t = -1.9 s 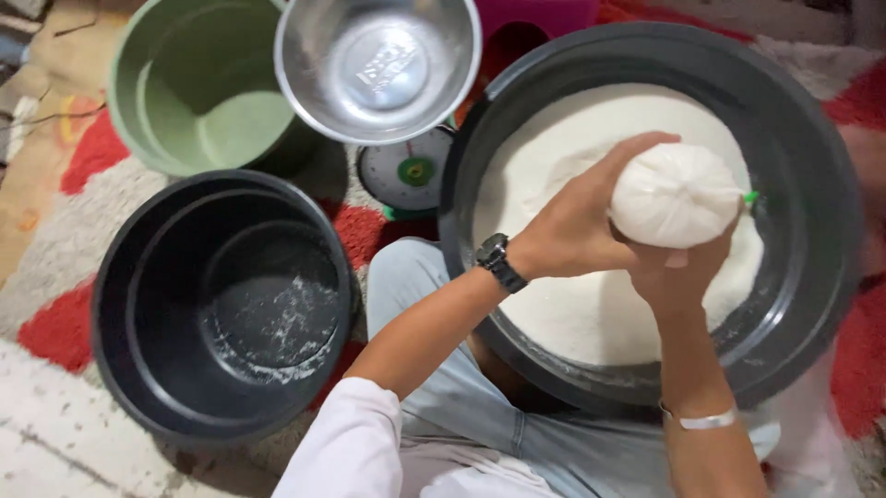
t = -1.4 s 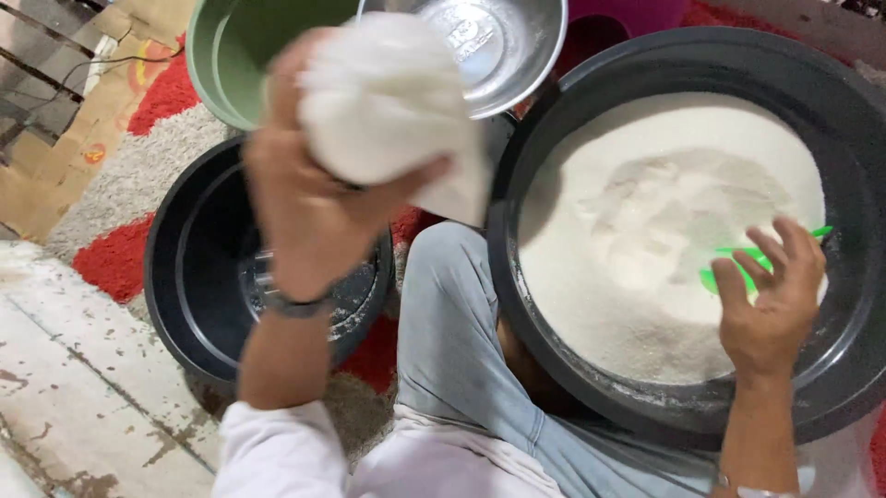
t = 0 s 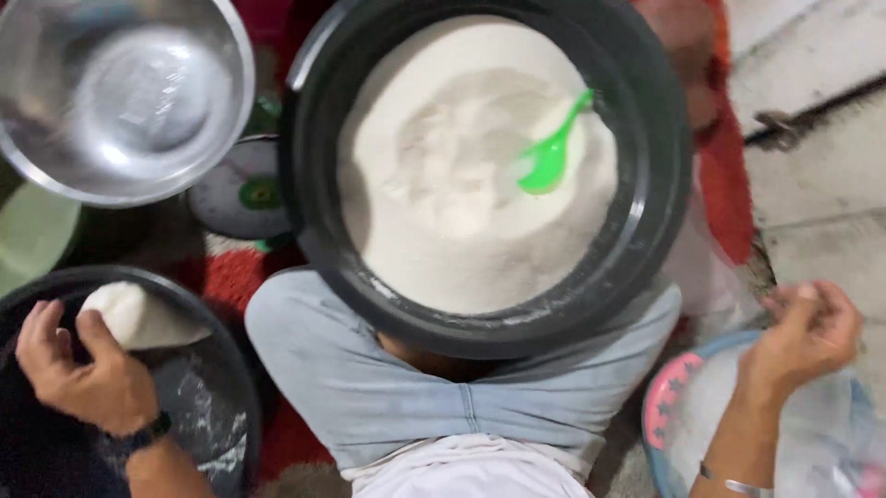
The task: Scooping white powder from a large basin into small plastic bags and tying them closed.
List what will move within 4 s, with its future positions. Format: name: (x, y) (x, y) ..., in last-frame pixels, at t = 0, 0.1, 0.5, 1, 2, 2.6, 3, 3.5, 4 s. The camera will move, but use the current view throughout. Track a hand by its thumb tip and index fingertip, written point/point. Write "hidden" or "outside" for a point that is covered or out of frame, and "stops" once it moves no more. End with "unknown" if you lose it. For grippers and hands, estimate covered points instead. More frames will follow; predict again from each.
small clear plastic bag: hidden hidden hidden hidden (739, 97) (473, 120) (511, 135) (504, 129) (493, 129)
left hand: (92, 314)/(63, 304) (139, 289)/(123, 276) (469, 197)/(473, 170) (487, 210)/(496, 195) (509, 153)/(510, 138) (407, 104)/(401, 114) (406, 82)/(409, 81) (471, 137)/(455, 107) (458, 122)/(433, 76)
right hand: (807, 296)/(817, 286) (829, 341)/(864, 340) (781, 400)/(813, 418) (723, 258)/(733, 257) (757, 160)/(753, 133) (517, 105)/(524, 99) (481, 153)/(471, 150) (485, 160)/(481, 146) (510, 124)/(520, 126)

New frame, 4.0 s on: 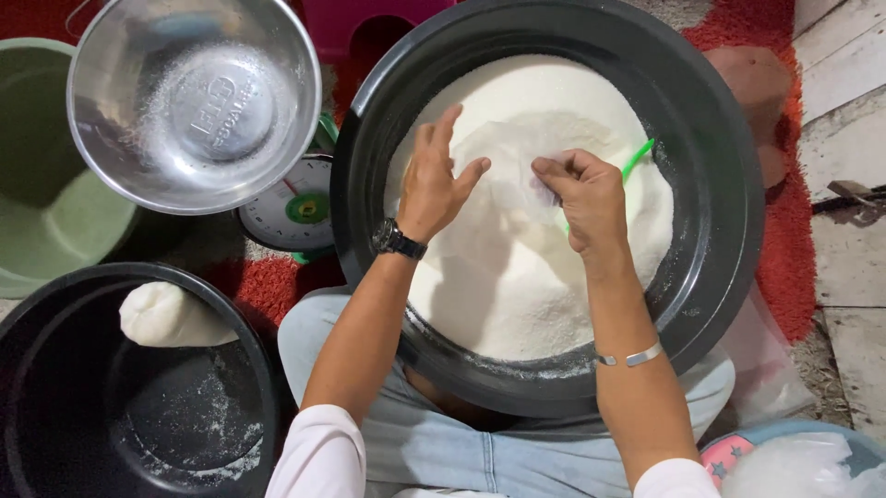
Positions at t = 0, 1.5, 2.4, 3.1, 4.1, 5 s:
small clear plastic bag: (519, 169) (505, 176) (461, 143) (526, 168) (542, 142) (525, 149)
green plastic scoop: (629, 167) (629, 167) (629, 167) (609, 199) (626, 164) (637, 160)
left hand: (483, 161)/(461, 114) (475, 176)/(498, 154) (474, 202)/(494, 163) (501, 192)/(507, 140) (531, 172)/(526, 117) (517, 179)/(513, 126)
right hand: (537, 165)/(548, 167) (525, 165)/(537, 166) (521, 167)/(529, 176) (608, 185)/(625, 179) (632, 169)/(638, 151) (644, 154)/(648, 151)

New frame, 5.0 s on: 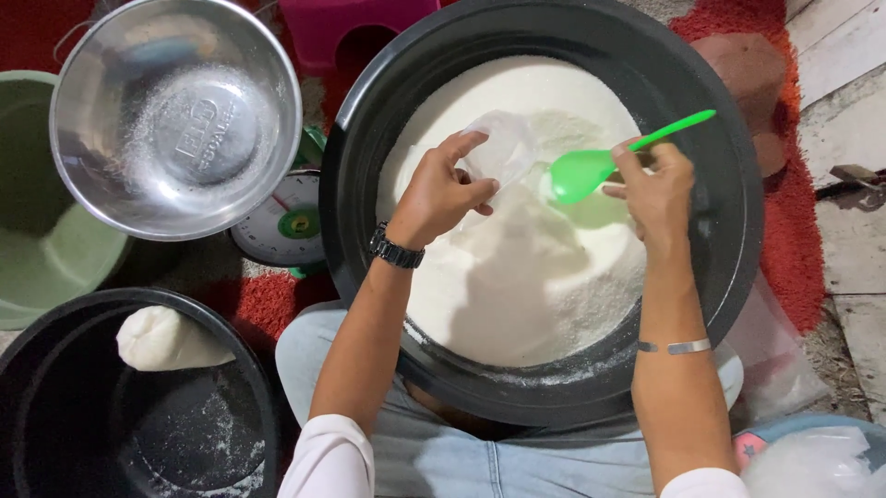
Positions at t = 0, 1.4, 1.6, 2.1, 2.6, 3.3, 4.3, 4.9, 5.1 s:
small clear plastic bag: (496, 155) (484, 164) stops
green plastic scoop: (615, 158) (596, 127) (598, 127) (593, 132) (588, 132) (581, 135) (571, 137) (560, 144) (555, 154)
right hand: (622, 151)/(626, 147) (609, 117)/(626, 114) (612, 118)/(632, 113) (601, 122)/(624, 119) (596, 124)/(616, 121) (581, 130)/(603, 125) (563, 134)/(587, 131) (552, 140)/(574, 137) (545, 150)/(567, 143)

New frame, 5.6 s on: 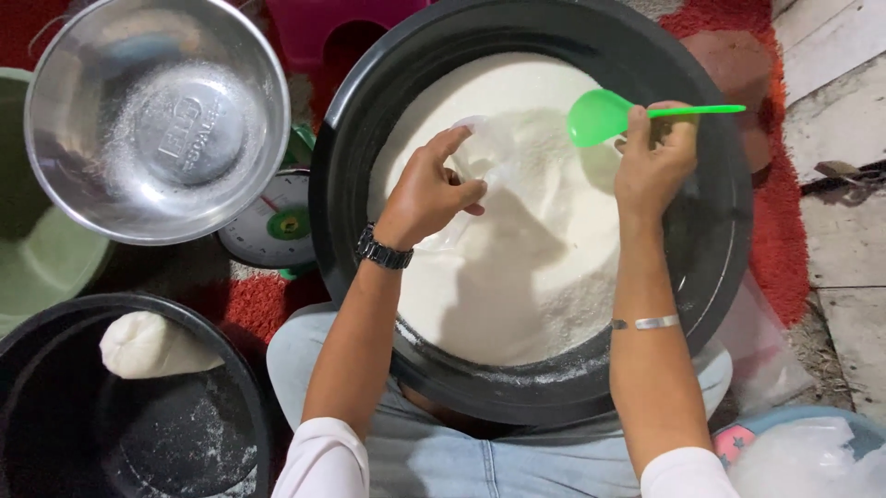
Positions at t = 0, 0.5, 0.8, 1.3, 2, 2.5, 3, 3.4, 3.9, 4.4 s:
small clear plastic bag: (482, 163) (484, 163) (479, 162) (477, 161) (464, 162) stops
green plastic scoop: (633, 115) (567, 146) (591, 127) (602, 115) (561, 131) (563, 133) (564, 134) (562, 132) stops
right hand: (638, 112)/(650, 111) (574, 135)/(579, 136) (607, 118)/(613, 119) (626, 106)/(636, 107) (570, 118)/(580, 126) (570, 120)/(582, 125) (569, 118)/(583, 126) (567, 124)/(582, 126) (562, 127)/(578, 128) (552, 131)/(574, 131)

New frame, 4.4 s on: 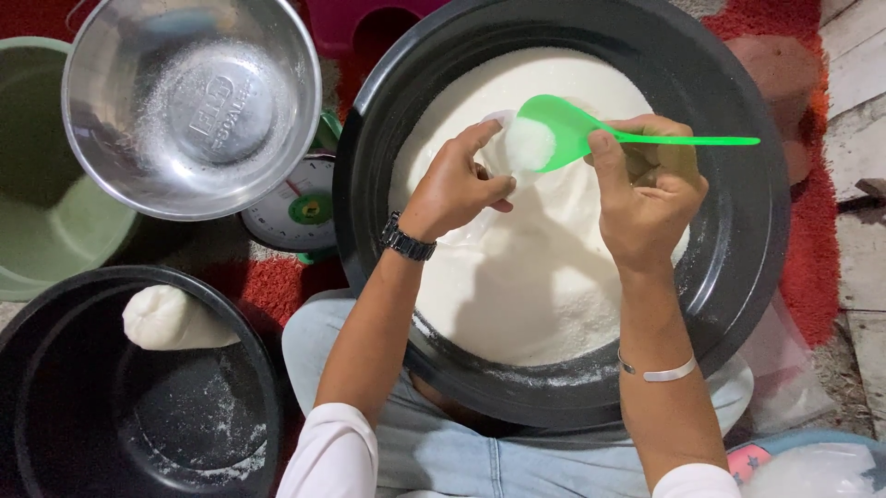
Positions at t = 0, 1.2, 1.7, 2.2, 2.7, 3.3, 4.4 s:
green plastic scoop: (598, 134) (668, 128) (601, 149) (643, 119) (612, 129) (599, 134) (595, 135)
right hand: (594, 129)/(617, 130) (677, 124)/(687, 127) (611, 139)/(615, 141) (668, 111)/(679, 113) (625, 118)/(638, 124) (610, 120)/(619, 128) (596, 124)/(611, 130)

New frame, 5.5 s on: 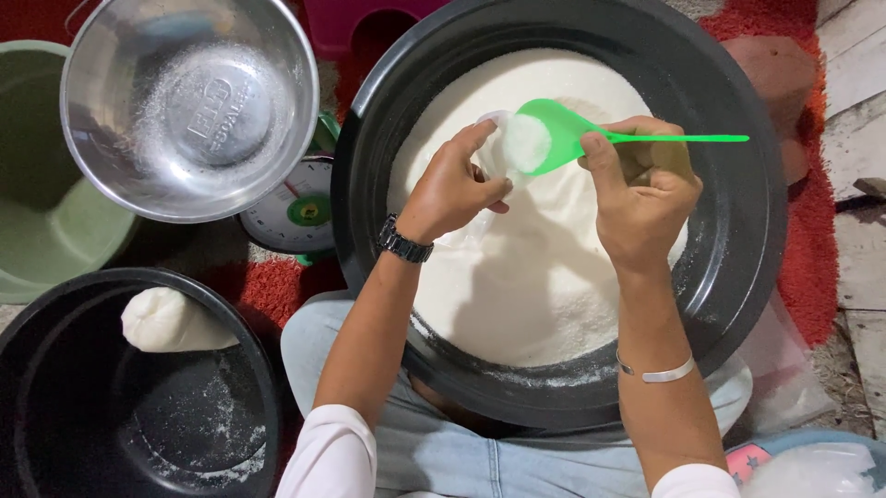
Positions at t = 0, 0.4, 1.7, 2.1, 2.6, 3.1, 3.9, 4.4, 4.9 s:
green plastic scoop: (591, 137) (592, 137) (668, 111) (612, 147) (617, 130) (637, 122) (598, 137) stops
right hand: (586, 132)/(609, 133) (583, 132)/(607, 133) (667, 113)/(689, 109) (620, 140)/(629, 141) (634, 118)/(641, 119) (654, 116)/(659, 113) (603, 124)/(606, 133) (607, 125)/(609, 129) (598, 128)/(606, 130)

